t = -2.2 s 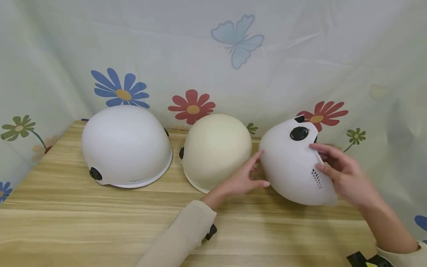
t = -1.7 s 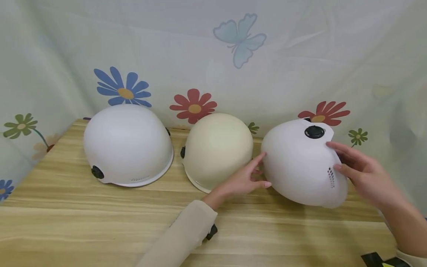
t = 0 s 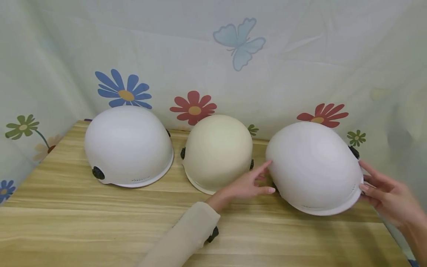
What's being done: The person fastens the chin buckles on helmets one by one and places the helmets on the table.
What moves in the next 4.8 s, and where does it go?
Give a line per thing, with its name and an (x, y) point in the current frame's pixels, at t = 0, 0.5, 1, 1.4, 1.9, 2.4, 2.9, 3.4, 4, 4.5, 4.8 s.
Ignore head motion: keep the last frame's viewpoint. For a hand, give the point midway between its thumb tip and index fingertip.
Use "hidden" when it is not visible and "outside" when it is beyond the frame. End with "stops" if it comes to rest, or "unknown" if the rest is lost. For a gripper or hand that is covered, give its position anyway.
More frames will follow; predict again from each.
white helmet: (314, 168) (308, 173) (303, 173) stops
left hand: (268, 173) (271, 176) (272, 175) (273, 173) (273, 174) (262, 179) (250, 181) (229, 184) (192, 171) (186, 168) (186, 166)
right hand: (349, 169) (338, 185) (328, 189) (328, 186) (327, 186) (328, 187) (324, 189) (306, 191) (283, 192) (265, 191) (256, 186)

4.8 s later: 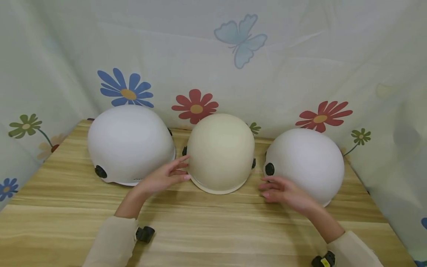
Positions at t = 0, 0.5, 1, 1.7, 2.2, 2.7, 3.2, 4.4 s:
cream helmet: (221, 153) (221, 153) (221, 153) (221, 152) (225, 148) (230, 146) (231, 145) (229, 148)
left hand: (187, 165) (187, 164) (187, 164) (191, 161) (194, 159) (196, 159) (199, 151) (201, 142)
right hand: (258, 185) (248, 180) (245, 179) (246, 175) (254, 163) (257, 156) (259, 148) (248, 151)

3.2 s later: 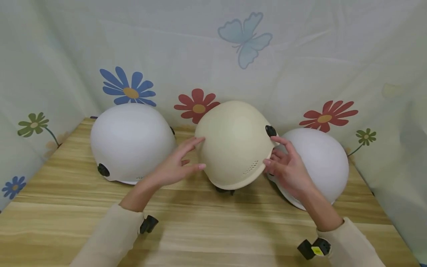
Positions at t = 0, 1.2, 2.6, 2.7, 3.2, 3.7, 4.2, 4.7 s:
cream helmet: (234, 145) (232, 148) (227, 151) (226, 150) (226, 151) (222, 152) (221, 154) (218, 155)
left hand: (202, 151) (204, 142) (201, 145) (198, 145) (194, 146) (191, 143) (182, 144) (178, 147)
right hand: (262, 148) (252, 152) (247, 179) (248, 181) (240, 187) (235, 187) (245, 184) (265, 167)

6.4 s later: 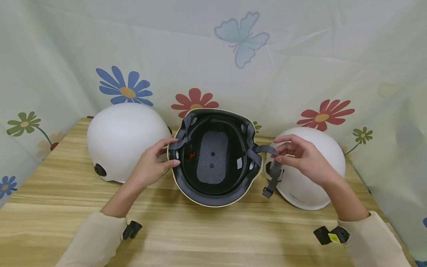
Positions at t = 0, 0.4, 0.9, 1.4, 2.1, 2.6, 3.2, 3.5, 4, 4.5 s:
left hand: (175, 149) (176, 149) (176, 150) (175, 149) (175, 150) (175, 150) (177, 147) (189, 137) (192, 149) (186, 152)
right hand: (268, 152) (246, 151) (234, 161) (246, 165) (242, 183) (248, 174) (238, 178) (238, 177) (240, 178) (242, 178)

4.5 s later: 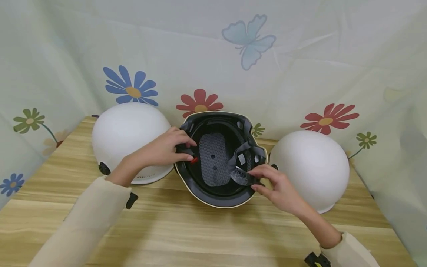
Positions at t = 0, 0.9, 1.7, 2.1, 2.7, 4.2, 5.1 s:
left hand: (190, 152) (185, 148) (202, 153) (209, 155) (209, 155) (215, 153) (215, 152)
right hand: (245, 180) (246, 178) (242, 163) (229, 166) (223, 168) (232, 163) (231, 162)

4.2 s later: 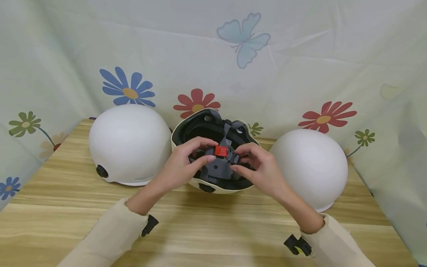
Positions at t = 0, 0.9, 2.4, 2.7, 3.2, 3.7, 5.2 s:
cream helmet: (217, 151) (216, 150) (215, 150) (216, 151) (217, 153) (218, 155) (229, 152)
left hand: (211, 152) (212, 152) (210, 152) (198, 154) (173, 163) (174, 166) (187, 166)
right hand: (229, 162) (228, 161) (226, 164) (233, 174) (230, 186) (214, 196) (227, 186)

